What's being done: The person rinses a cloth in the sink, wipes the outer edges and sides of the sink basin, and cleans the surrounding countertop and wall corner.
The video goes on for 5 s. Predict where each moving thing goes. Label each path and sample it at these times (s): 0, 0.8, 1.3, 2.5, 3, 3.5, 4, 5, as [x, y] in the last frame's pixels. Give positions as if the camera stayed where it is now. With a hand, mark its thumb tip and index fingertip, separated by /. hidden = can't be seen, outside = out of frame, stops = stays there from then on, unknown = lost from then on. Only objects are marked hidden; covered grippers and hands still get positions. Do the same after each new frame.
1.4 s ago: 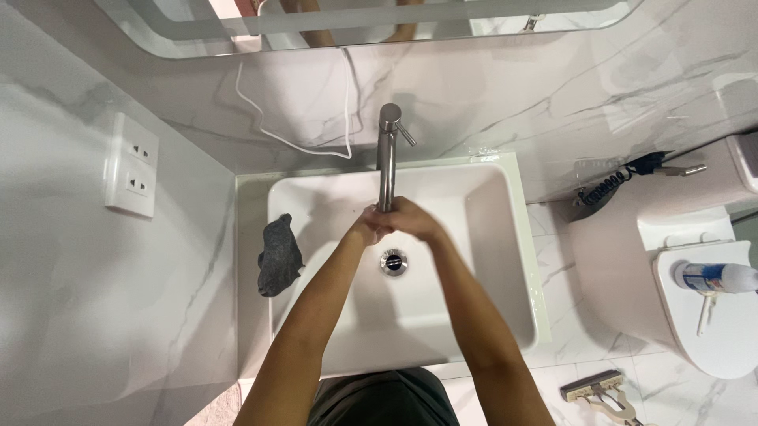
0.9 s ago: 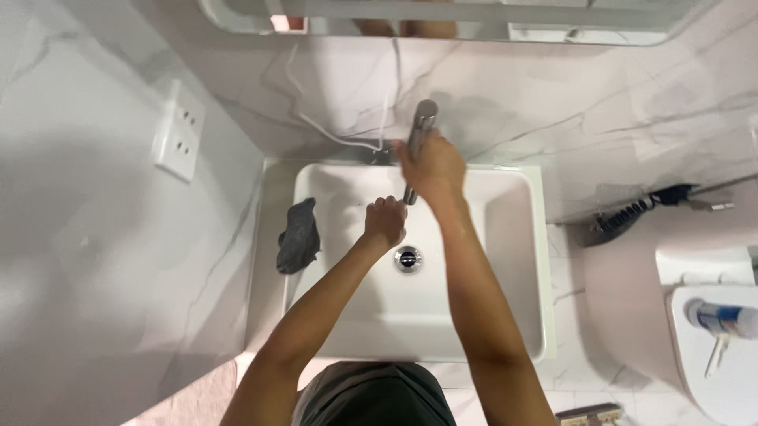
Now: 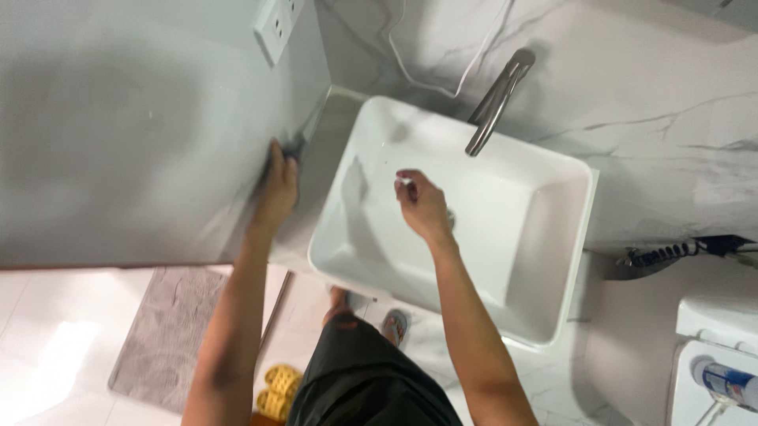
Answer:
dark gray cloth: [288, 154] [331, 146] [320, 193] [346, 137] [335, 152] [306, 250] [335, 159] [339, 134]
left hand: [291, 167]/[273, 148] [344, 168]/[344, 147] [324, 224]/[334, 197] [359, 172]/[364, 150] [341, 186]/[354, 162] [311, 274]/[328, 250] [336, 188]/[349, 164] [336, 168]/[352, 142]
right hand: [400, 186]/[401, 180] [410, 211]/[411, 201] [423, 216]/[425, 205] [413, 211]/[414, 200] [409, 210]/[410, 200] [404, 214]/[405, 205] [403, 212]/[405, 203] [396, 202]/[397, 192]

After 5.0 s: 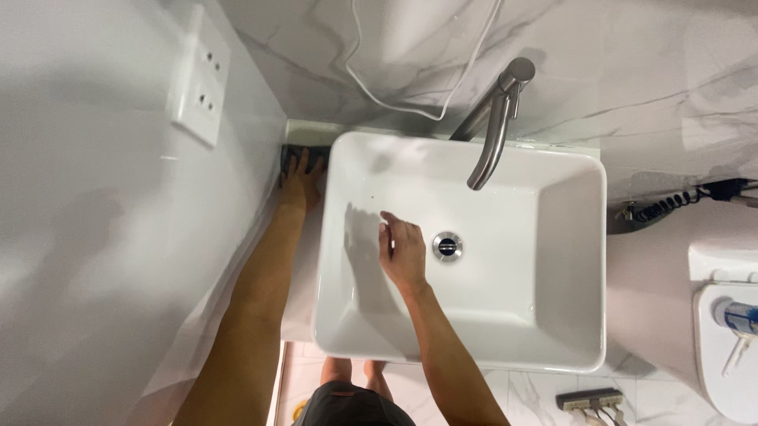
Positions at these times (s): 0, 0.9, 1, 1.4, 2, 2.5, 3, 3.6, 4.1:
dark gray cloth: [303, 160] [286, 270] [289, 258] [303, 193] [302, 146] [299, 175] [282, 297] [296, 237] [306, 167]
left hand: [308, 189]/[320, 157] [292, 299]/[306, 267] [293, 287]/[306, 254] [307, 217]/[316, 191] [309, 171]/[314, 144] [318, 197]/[315, 175] [295, 322]/[304, 293] [293, 268]/[309, 236] [308, 192]/[319, 165]
right hand: [382, 226]/[381, 214] [380, 231]/[380, 221] [380, 231]/[379, 222] [382, 230]/[381, 219] [382, 236]/[382, 225] [375, 222]/[374, 212] [380, 234]/[379, 224] [378, 233]/[377, 223] [380, 238]/[378, 229]

